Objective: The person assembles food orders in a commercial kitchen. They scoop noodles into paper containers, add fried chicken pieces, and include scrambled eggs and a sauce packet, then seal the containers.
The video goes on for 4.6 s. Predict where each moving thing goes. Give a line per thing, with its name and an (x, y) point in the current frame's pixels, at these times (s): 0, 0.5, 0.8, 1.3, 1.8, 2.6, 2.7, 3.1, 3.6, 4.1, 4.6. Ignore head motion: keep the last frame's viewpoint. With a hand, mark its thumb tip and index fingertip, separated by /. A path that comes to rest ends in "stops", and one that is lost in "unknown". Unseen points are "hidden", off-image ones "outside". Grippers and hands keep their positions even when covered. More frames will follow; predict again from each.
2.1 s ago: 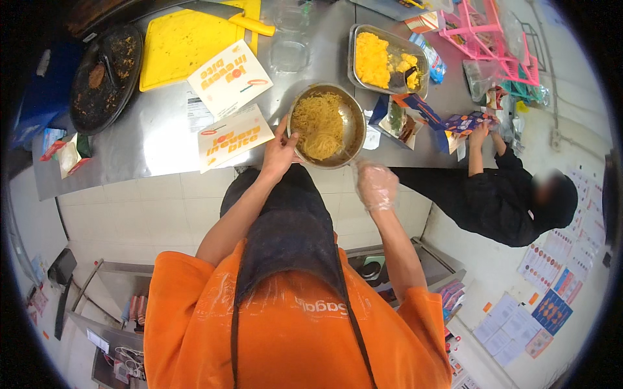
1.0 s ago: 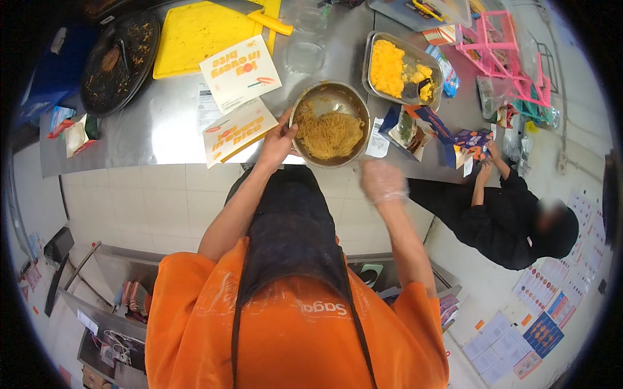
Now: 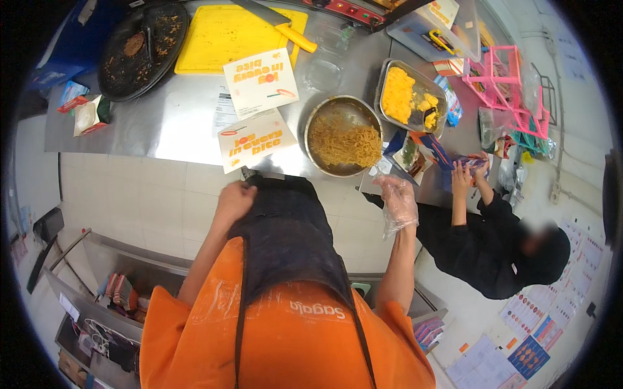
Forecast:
metal fork: (378, 171) (392, 166) (393, 169) (401, 174) (438, 180) (545, 226) (544, 227) (464, 184) (606, 223) (395, 147) (366, 156)
yellow and white paper food box: (256, 140) (255, 133) (248, 141) (239, 195) (224, 150) (217, 135) (226, 124) (287, 86) (340, 99) (364, 111) (347, 103)
portion of fried noodles: (358, 146) (363, 147) (365, 147) (369, 150) (392, 149) (469, 165) (470, 166) (419, 148) (532, 143) (361, 123) (337, 111)
left hand: (256, 186)/(245, 180) (241, 137)/(219, 130) (231, 143)/(220, 127) (221, 198)/(214, 185) (194, 168)/(187, 145) (181, 144)/(175, 128) (185, 134)/(179, 121) (251, 92)/(239, 75) (312, 97)/(298, 75) (322, 105)/(320, 90) (304, 99)/(306, 90)
right hand: (381, 178)/(375, 181) (396, 177)/(396, 181) (397, 181)/(394, 187) (407, 188)/(403, 193) (447, 201)/(444, 201) (539, 239)/(534, 237) (535, 240)/(528, 238) (470, 203)/(472, 204) (598, 238)/(586, 234) (406, 167)/(409, 163) (376, 193)/(381, 177)

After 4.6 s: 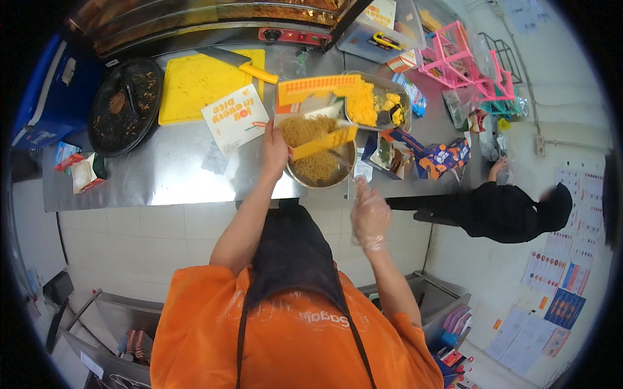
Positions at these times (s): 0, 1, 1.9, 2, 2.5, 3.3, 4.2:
metal fork: (343, 162) (374, 132) (367, 121) (363, 120) (384, 111) (366, 141) (441, 137)
yellow and white paper food box: (314, 121) (323, 123) (321, 103) (321, 107) (310, 116) (322, 102) (309, 108)
portion of fried noodles: (309, 130) (313, 125) (312, 109) (314, 114) (304, 124) (313, 113) (301, 111)
left hand: (277, 126)/(277, 118) (279, 115)/(280, 100) (271, 96)/(271, 75) (274, 100)/(273, 80) (271, 113)/(268, 99) (279, 104)/(284, 99) (271, 109)/(270, 95)
right hand: (360, 193)/(360, 177) (393, 154)/(384, 153) (393, 148)/(397, 157) (382, 137)/(386, 143) (410, 131)/(404, 135) (381, 166)/(382, 157) (457, 158)/(448, 158)

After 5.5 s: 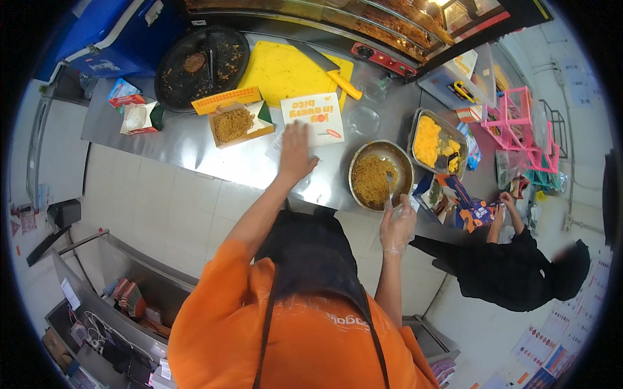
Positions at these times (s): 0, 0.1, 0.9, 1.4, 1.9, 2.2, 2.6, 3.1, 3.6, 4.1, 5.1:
steel mixing bowl: (381, 175) (381, 175) (381, 175) (381, 175) (381, 175) (381, 175) (381, 175) (385, 184) (406, 163) (410, 163) (429, 140)
metal fork: (390, 189) (390, 188) (394, 197) (394, 197) (388, 190) (385, 186) (398, 205) hidden hidden hidden hidden
yellow and white paper food box: (312, 120) (315, 111) (311, 143) (320, 221) (315, 170) (313, 160) (309, 156) (322, 147) (389, 143) (391, 148) (403, 155)
portion of fried noodles: (373, 179) (373, 179) (373, 179) (373, 179) (373, 179) (373, 179) (373, 179) (383, 188) (393, 164) (390, 163) (402, 160)
left hand: (311, 155)/(302, 128) (315, 136)/(316, 113) (282, 146)/(292, 146) (295, 213)/(298, 211) (276, 173)/(275, 162) (275, 168)/(271, 152) (274, 167)/(266, 151) (295, 161)/(278, 137) (376, 176)/(365, 150) (377, 172)/(370, 145) (401, 176)/(386, 148)
right hand: (392, 209)/(405, 198) (382, 208)/(395, 195) (313, 143)/(315, 134) (286, 237)/(296, 221) (388, 208)/(393, 205) (378, 204)/(384, 202) (392, 219)/(401, 217) (409, 201)/(415, 197) (446, 145)/(451, 141) (447, 132)/(451, 128) (470, 96)/(476, 96)

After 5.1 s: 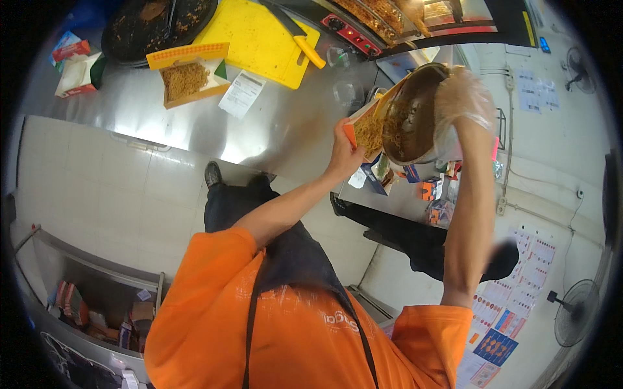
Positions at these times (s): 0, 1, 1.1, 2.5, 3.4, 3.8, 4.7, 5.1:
steel mixing bowl: (419, 115) (398, 141) (403, 142) (522, 19) hidden hidden hidden hidden
yellow and white paper food box: (191, 76) (191, 76) (191, 76) (191, 76) (191, 76) (160, 75) (248, 64) (248, 64)
yellow and white paper food box: (368, 126) (320, 102) (316, 101) (334, 140) stops
portion of fried noodles: (370, 131) (318, 106) (315, 105) (338, 145) stops
white printed order receipt: (242, 94) (242, 94) (242, 94) (242, 94) (247, 111) (206, 86) (175, 117) (161, 79)
left hand: (360, 147)/(347, 119) (298, 117)/(293, 89) (294, 117)/(290, 91) (160, 123)/(147, 118) (251, 112)/(242, 98) (225, 127)/(191, 72) (167, 105)/(165, 105) (151, 69)/(152, 63)
right hand: (453, 85)/(456, 86) (412, 161)/(417, 150) (414, 161)/(419, 150) (487, 7)/outside (303, 140)/(307, 137) (212, 86)/(218, 84) (327, 106)/(330, 106) (335, 9)/(346, 9)

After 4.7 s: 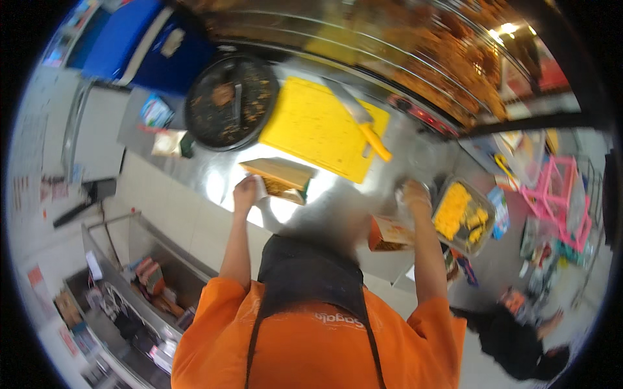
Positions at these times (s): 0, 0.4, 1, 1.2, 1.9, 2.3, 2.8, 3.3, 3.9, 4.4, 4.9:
white printed order receipt: (259, 188) (232, 168) (128, 89) (146, 96) (246, 43) hidden hidden hidden (412, 149) (381, 138) (376, 143)
translucent white plastic bowl: hidden hidden hidden hidden hidden hidden (583, 208) (427, 183) (434, 174) (395, 183) (402, 176)
left hand: (249, 180)/(250, 177) (225, 162)/(226, 155) (124, 103)/(123, 90) (141, 108)/(141, 94) (246, 64)/(255, 22) unknown
right hand: (401, 192)/(407, 190) (362, 121)/(381, 114) unknown

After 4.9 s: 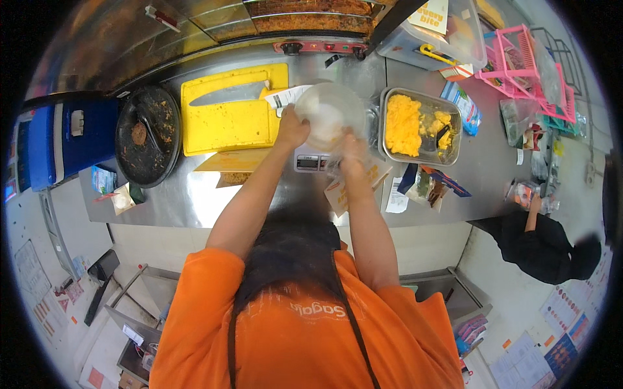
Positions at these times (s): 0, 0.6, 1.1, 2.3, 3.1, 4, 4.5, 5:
white printed order receipt: (287, 98) (295, 96) (310, 95) (149, 171) (83, 182) (128, 187) (174, 190) (239, 186)
translucent white plastic bowl: (330, 116) (338, 119) (341, 100) hidden (338, 109) stops
white digital kitchen scale: (316, 149) (327, 148) (329, 142) stops
left hand: (306, 120)/(293, 107) (309, 110)/(303, 102) (324, 114)/(312, 98) (166, 204)/(141, 161) (100, 211)/(76, 173) (124, 221)/(103, 185) (182, 222)/(166, 171) (245, 217)/(229, 161)
right hand: (345, 126)/(345, 132) (343, 149)/(355, 145) (333, 153)/(352, 153) (235, 99)/(241, 80) (166, 31)/(189, 6) (140, 209)/(143, 206) (350, 208)/(361, 204) (311, 193)/(317, 184)

